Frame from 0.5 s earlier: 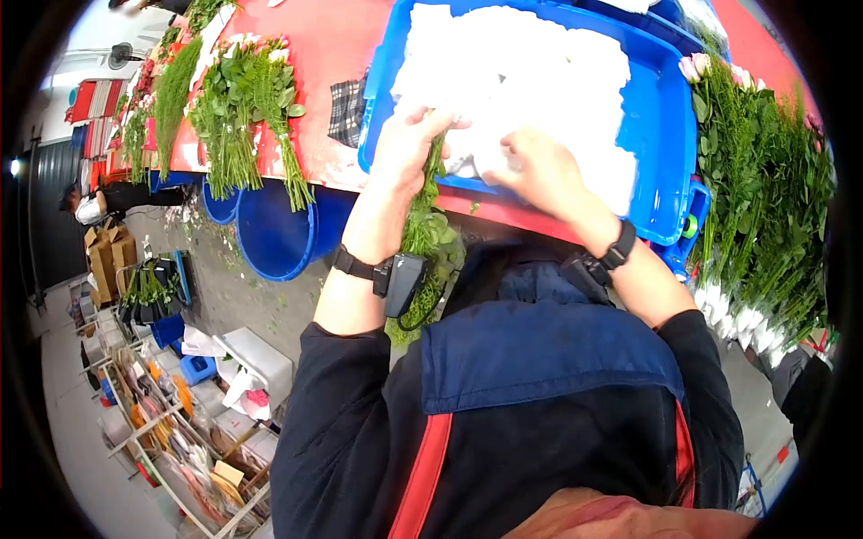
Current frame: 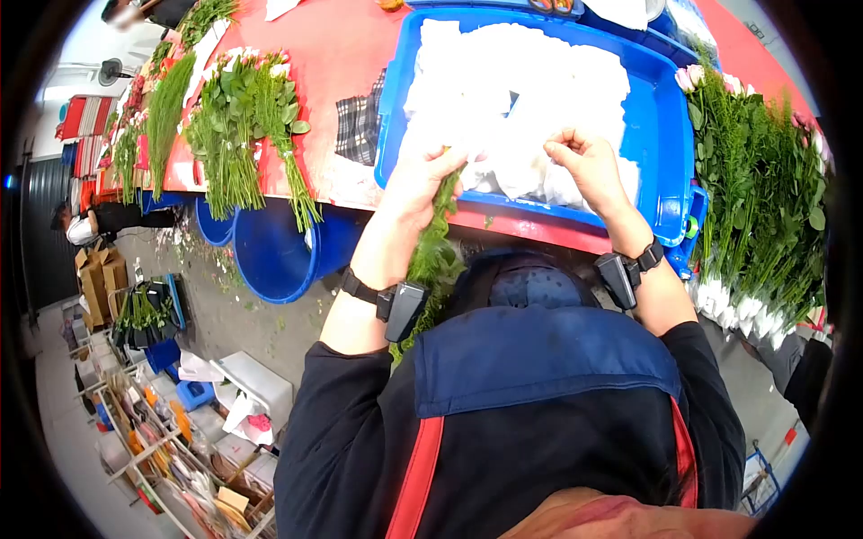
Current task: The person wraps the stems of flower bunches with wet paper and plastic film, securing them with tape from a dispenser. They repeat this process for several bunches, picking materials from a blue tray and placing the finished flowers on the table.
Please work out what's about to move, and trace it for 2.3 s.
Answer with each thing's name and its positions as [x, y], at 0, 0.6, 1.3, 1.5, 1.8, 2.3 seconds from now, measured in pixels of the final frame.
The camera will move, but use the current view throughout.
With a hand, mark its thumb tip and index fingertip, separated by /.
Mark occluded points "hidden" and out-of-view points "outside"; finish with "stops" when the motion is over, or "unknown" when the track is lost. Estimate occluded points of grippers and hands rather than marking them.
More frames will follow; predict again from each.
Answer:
bunch of roses with green fern: [433, 256] [394, 248] [408, 275] [408, 280] [397, 287] [332, 282]
piece of wet white paper: [518, 154] [525, 152] [508, 140] [475, 134] [451, 140] [400, 149]
left hand: [467, 145]/[476, 149] [522, 183]/[514, 185] [466, 164]/[471, 168] [455, 165]/[464, 172] [436, 166]/[440, 171] [402, 174]/[390, 170]
right hand: [548, 149]/[547, 146] [537, 113]/[543, 136] [550, 116]/[556, 119] [494, 146]/[497, 141] [484, 123]/[483, 121] [432, 137]/[431, 136]

